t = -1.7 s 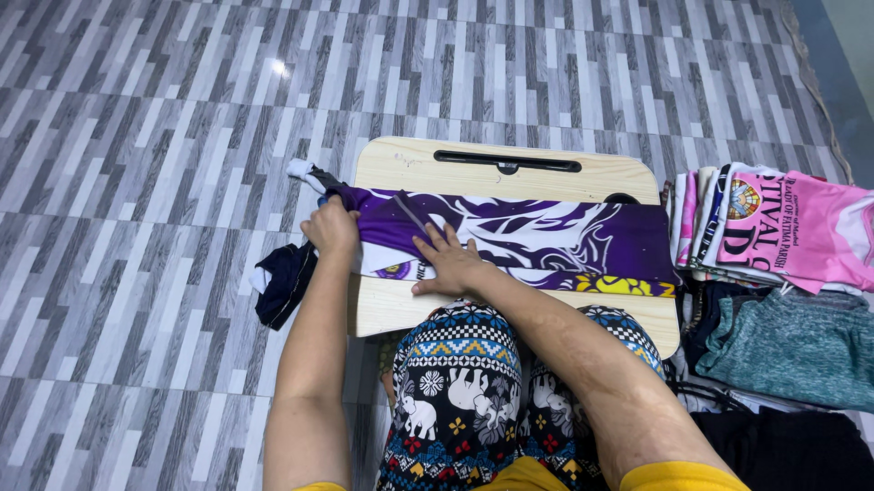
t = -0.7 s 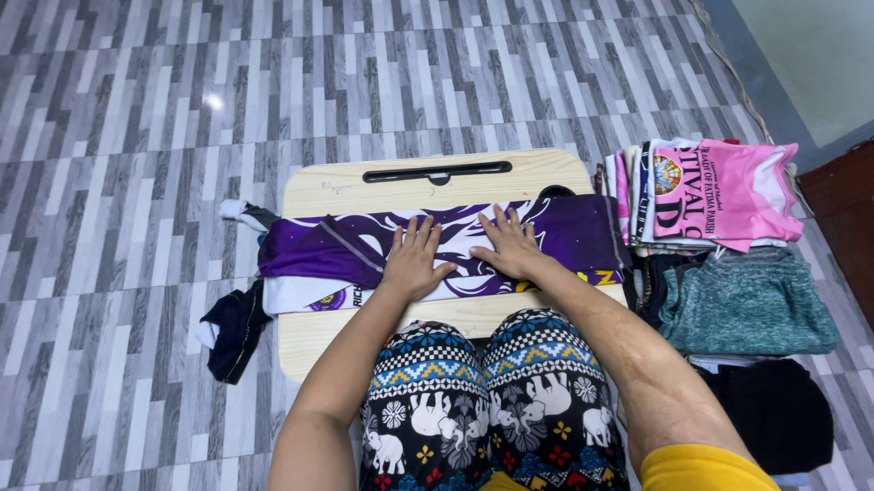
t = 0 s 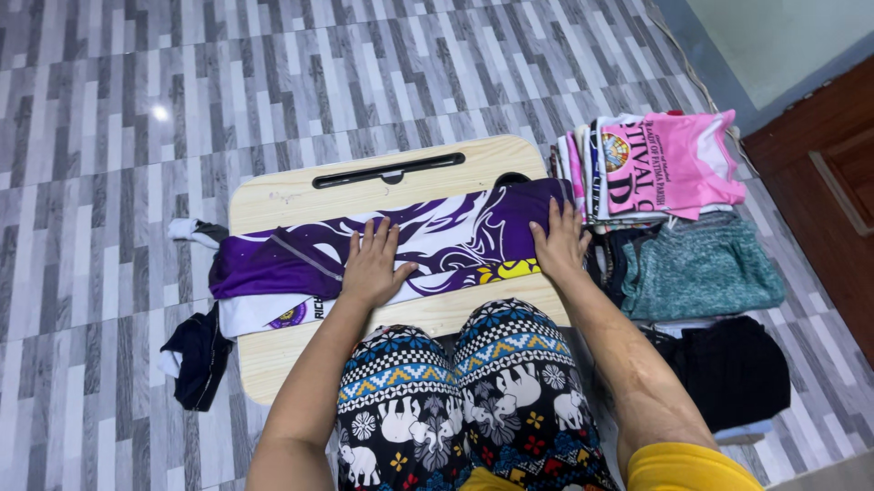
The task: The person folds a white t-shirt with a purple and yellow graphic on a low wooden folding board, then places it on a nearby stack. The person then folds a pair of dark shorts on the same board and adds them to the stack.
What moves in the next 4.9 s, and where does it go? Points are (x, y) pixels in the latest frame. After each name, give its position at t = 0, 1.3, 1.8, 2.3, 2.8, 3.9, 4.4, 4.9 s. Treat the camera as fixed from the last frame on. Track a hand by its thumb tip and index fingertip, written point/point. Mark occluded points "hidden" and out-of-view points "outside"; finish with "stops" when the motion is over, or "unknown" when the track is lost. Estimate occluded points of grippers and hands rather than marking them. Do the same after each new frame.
purple and white t-shirt with yellow graphic: (410, 251) (415, 249) (400, 255) (384, 260) (370, 260) stops
left hand: (417, 262)/(393, 225) (413, 259)/(394, 225) (412, 260)/(394, 227) (413, 262)/(395, 227) (411, 261)/(393, 228) (410, 259)/(394, 228) (414, 240)/(397, 219) (483, 220)/(470, 215)
right hand: (532, 225)/(555, 200) (563, 199)/(566, 198) (479, 211)/(487, 206) (436, 252)/(445, 239) (443, 236)/(444, 210) (482, 218)/(507, 202) (477, 254)/(488, 229) (482, 262)/(484, 230)

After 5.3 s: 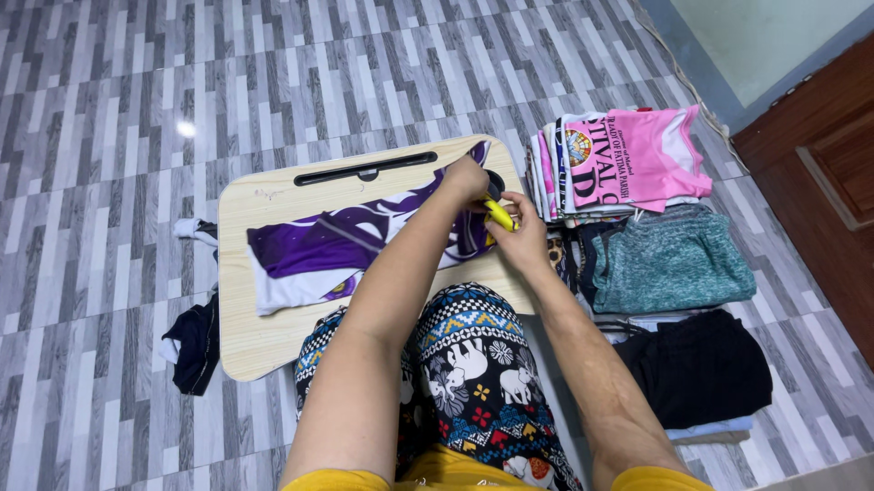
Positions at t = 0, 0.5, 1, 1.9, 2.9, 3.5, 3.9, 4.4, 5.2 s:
purple and white t-shirt with yellow graphic: (376, 240) (381, 239) (369, 244) (352, 242) (356, 246) (352, 246) (343, 244) (340, 245) (337, 248)
left hand: (483, 182)/(479, 184) (414, 173)/(417, 168) (312, 230)/(318, 224) (319, 245)/(319, 242) (305, 226)/(313, 225) (293, 239)/(268, 223) (341, 283)/(320, 245) (302, 286)/(298, 274) (340, 251)/(318, 224)
right hand: (489, 225)/(503, 195) (456, 250)/(466, 199) (451, 259)/(454, 213) (368, 284)/(346, 241) (351, 256)/(328, 239) (333, 289)/(321, 251) (359, 297)/(343, 242) (365, 293)/(343, 241) (365, 306)/(350, 244)

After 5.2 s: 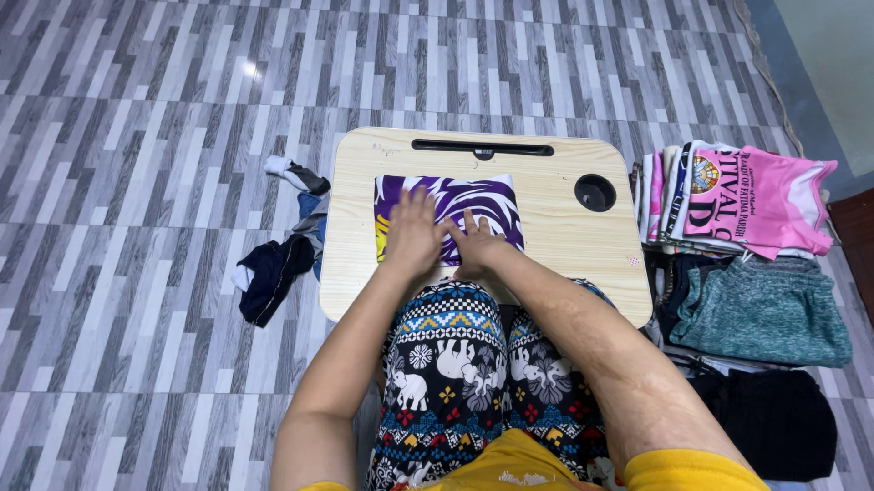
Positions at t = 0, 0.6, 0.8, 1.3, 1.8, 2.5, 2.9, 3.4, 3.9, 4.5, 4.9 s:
purple and white t-shirt with yellow graphic: (448, 218) (448, 218) (448, 218) (448, 218) (448, 218) (448, 218) (440, 226) (438, 227) (426, 220) (495, 192) (600, 182)
left hand: (445, 224)/(428, 194) (432, 214)/(408, 187) (406, 205)/(375, 185) (464, 206)/(447, 182) (418, 201)/(393, 179) (440, 231)/(410, 200) (426, 235)/(392, 205) (454, 219)/(409, 204) (437, 190)/(440, 192) (478, 161)/(498, 163) (599, 141)/(625, 150)
right hand: (453, 283)/(448, 220) (454, 287)/(445, 221) (447, 263)/(448, 210) (452, 223)/(459, 189) (470, 208)/(494, 179) (454, 227)/(468, 193) (482, 220)/(506, 211) (471, 206)/(470, 203) (441, 216)/(428, 208) (550, 164)/(507, 178) (641, 178)/(582, 164)

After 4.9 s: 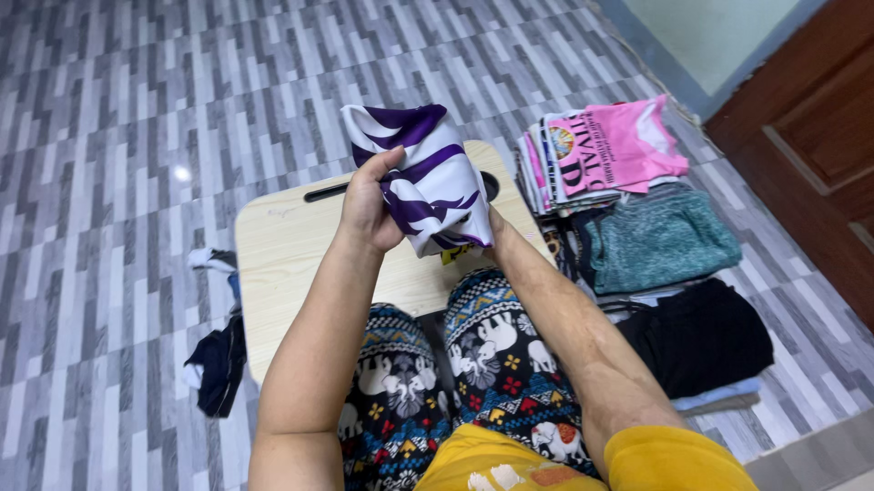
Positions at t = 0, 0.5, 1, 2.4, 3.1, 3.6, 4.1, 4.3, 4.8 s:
purple and white t-shirt with yellow graphic: (426, 180) (547, 160) (613, 154) (604, 144) stops
left hand: (396, 148)/(428, 147) (511, 134)/(524, 135) (558, 161)/(559, 150) (527, 141)/(505, 120) (467, 150)/(447, 129) (386, 182)/(368, 166) (246, 238)/(231, 226) (206, 282)/(193, 276) (229, 334)/(217, 326)
right hand: (455, 166)/(419, 167) (608, 146)/(597, 138) (678, 119)/(677, 111) (587, 136)/(610, 102) (533, 152)/(547, 111) (467, 193)/(466, 147) (400, 220)/(388, 175) (375, 230)/(358, 187) (335, 257)/(315, 219)

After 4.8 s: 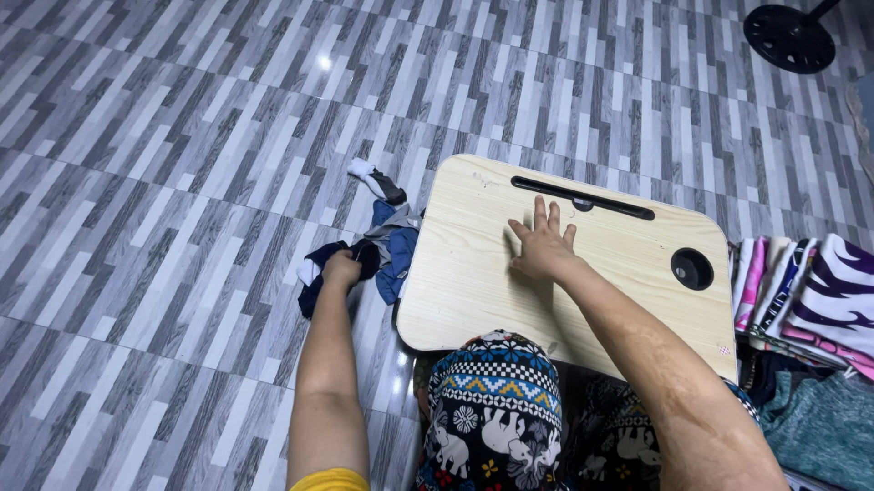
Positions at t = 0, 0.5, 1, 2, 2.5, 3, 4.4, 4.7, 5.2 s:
dark navy briefs-style shorts: (328, 270) (334, 271) (336, 269) (316, 212) (318, 196) (340, 209) (534, 222) (578, 255) (612, 253)
left hand: (360, 264)/(352, 250) (357, 300)/(356, 282) (338, 273)/(333, 267) (281, 157)/(279, 146) (270, 121)/(272, 110) (275, 140)/(271, 118) (549, 197)/(549, 146) (567, 214)/(568, 160) (574, 230)/(573, 227)

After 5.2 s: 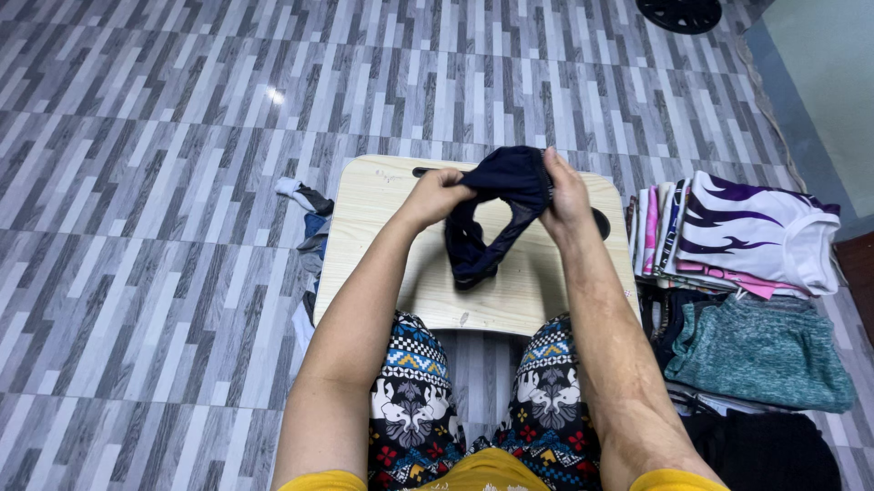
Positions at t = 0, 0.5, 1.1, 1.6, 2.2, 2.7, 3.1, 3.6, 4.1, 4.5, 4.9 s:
dark navy briefs-style shorts: (497, 205) (497, 196) (482, 189) (499, 216) (509, 203) (494, 207) (492, 197) (513, 228) (511, 225) (513, 222) (508, 207)
left hand: (473, 193)/(472, 191) (474, 170)/(462, 174) (488, 126)/(485, 138) (503, 177)/(498, 156) (469, 172)/(464, 182) (463, 149)/(467, 154) (467, 149)/(473, 147) (507, 191)/(502, 185) (492, 189)/(495, 181) (493, 193)/(496, 178) (436, 187)/(446, 178)
right hand: (551, 150)/(527, 154) (556, 154)/(545, 161) (500, 191)/(500, 177) (521, 172)/(510, 177) (586, 152)/(568, 165) (516, 191)/(533, 153) (495, 209)/(493, 160) (557, 187)/(538, 156) (532, 201)/(535, 175) (543, 194)/(529, 162) (590, 177)/(583, 144)

